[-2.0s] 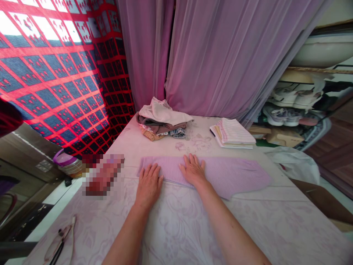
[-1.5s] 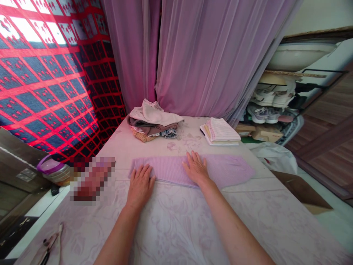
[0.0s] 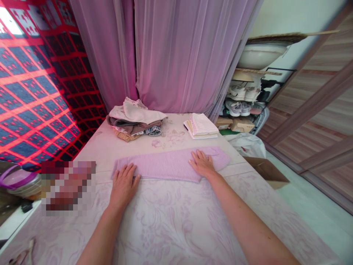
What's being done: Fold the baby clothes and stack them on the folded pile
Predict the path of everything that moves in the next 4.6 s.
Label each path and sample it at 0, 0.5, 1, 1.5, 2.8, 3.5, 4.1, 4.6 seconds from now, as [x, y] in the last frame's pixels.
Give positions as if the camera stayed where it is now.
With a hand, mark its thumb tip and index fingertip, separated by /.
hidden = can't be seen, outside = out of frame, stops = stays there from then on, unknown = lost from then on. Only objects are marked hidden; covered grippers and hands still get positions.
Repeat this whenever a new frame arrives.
lilac ribbed baby pants: [173, 164] [173, 164] [175, 163] [175, 163] [177, 164] [179, 165] [181, 164] [194, 163]
left hand: [138, 175]/[136, 167] [137, 176]/[136, 167] [137, 176]/[136, 167] [137, 176]/[136, 167] [138, 176]/[137, 167] [119, 174]/[114, 174] [124, 166]/[113, 160] [168, 159]/[167, 157]
right hand: [190, 160]/[192, 153] [197, 176]/[192, 177] [198, 178]/[195, 180] [198, 181]/[196, 182] [185, 184]/[181, 172] [188, 181]/[183, 174] [202, 169]/[198, 164] [205, 167]/[199, 163]

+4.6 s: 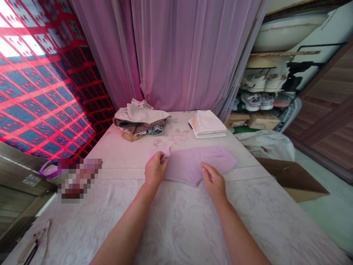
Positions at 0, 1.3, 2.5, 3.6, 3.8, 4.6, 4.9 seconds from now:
lilac ribbed baby pants: [193, 164] [191, 162] [192, 163] [175, 165] stops
left hand: [165, 159]/[164, 157] [152, 178]/[154, 169] [158, 163]/[158, 152] [125, 164]/[128, 157] [125, 164]/[128, 159] [124, 163]/[129, 156] [124, 163]/[129, 156]
right hand: [204, 170]/[199, 164] [175, 161]/[177, 165] [177, 161]/[178, 163] [151, 164]/[154, 155] [150, 164]/[154, 156] [150, 184]/[153, 174] [150, 173]/[153, 166]

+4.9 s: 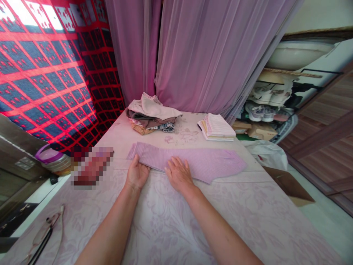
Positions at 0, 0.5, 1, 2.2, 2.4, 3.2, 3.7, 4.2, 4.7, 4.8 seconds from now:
lilac ribbed baby pants: [191, 162] [190, 163] [195, 161] [211, 162] [211, 162] [205, 163] [206, 160] [207, 161] [189, 163] [184, 163]
left hand: [139, 155]/[144, 148] [139, 155]/[144, 149] [150, 148]/[158, 145] [183, 163]/[179, 153] [185, 164]/[179, 154] [168, 163]/[165, 164] [168, 162]/[163, 161] [174, 158]/[168, 161] [156, 159]/[152, 157] [149, 158]/[145, 156]
right hand: [165, 167]/[166, 161] [165, 160]/[166, 154] [178, 165]/[177, 156] [197, 157]/[197, 148] [188, 159]/[186, 150] [212, 169]/[205, 165] [205, 172]/[198, 165] [206, 171]/[200, 165] [205, 172]/[198, 165] [204, 172]/[197, 165]

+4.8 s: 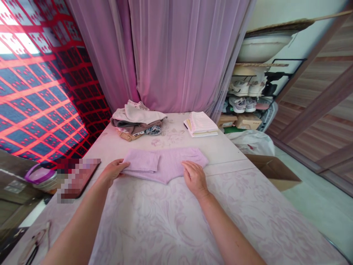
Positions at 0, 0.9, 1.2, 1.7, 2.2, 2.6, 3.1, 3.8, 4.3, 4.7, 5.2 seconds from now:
lilac ribbed baby pants: [165, 163] [177, 160] [180, 158] [181, 157] [181, 157] [182, 157] [184, 152] [172, 166] [175, 165] [174, 165] [173, 167]
left hand: [133, 163]/[130, 162] [173, 145]/[174, 144] [175, 164]/[172, 154] [180, 168]/[175, 157] [187, 174]/[185, 161] [184, 170]/[185, 167] [181, 159]/[183, 157] [155, 163]/[156, 157] [171, 177]/[170, 165] [173, 178]/[174, 167] [174, 178]/[172, 166]
right hand: [187, 169]/[180, 163] [182, 150]/[180, 150] [192, 154]/[191, 146] [195, 156]/[192, 150] [205, 154]/[202, 151] [207, 153]/[203, 151] [211, 152]/[206, 151] [202, 155]/[199, 154] [170, 144]/[171, 138] [165, 143]/[168, 144] [167, 150]/[164, 147]

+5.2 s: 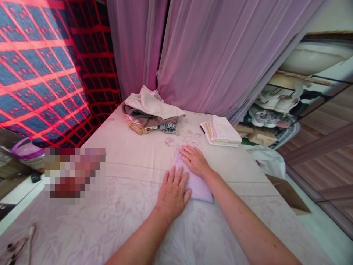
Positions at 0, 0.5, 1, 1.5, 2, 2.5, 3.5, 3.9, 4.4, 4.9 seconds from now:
lilac ribbed baby pants: [191, 177] [188, 174] [190, 173] [190, 170] [209, 162] [199, 190] [199, 180] [199, 181] [199, 179] [197, 180]
left hand: [191, 191]/[189, 174] [157, 166]/[160, 167] [175, 183]/[171, 171] [196, 200]/[203, 183] [199, 168]/[198, 159] [183, 167]/[180, 167] [179, 179]/[176, 178] [178, 184]/[180, 183] [180, 183]/[181, 180] [175, 181]/[176, 181]
right hand: [185, 154]/[180, 149] [200, 160]/[198, 153] [203, 179]/[203, 184] [212, 180]/[205, 171] [207, 174]/[215, 153] [210, 169]/[206, 163] [193, 150]/[192, 146] [199, 155]/[198, 154] [203, 152]/[204, 151] [195, 151]/[194, 148]

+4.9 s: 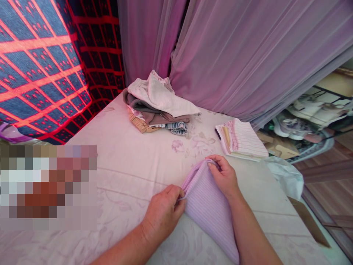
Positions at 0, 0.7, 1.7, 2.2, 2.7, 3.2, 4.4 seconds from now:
lilac ribbed baby pants: [210, 206] [209, 207] [210, 200] [216, 197] [226, 181] [181, 182] [190, 187]
left hand: [181, 202]/[182, 202] [180, 198]/[182, 195] [200, 234]/[202, 201] [193, 223]/[200, 197] [221, 245]/[210, 190] [218, 228]/[191, 161] [173, 182]/[173, 171]
right hand: [209, 164]/[207, 159] [201, 166]/[198, 164] [210, 170]/[213, 168] [223, 170]/[224, 165] [234, 168]/[231, 153] [205, 182]/[181, 155] [207, 177]/[208, 168]

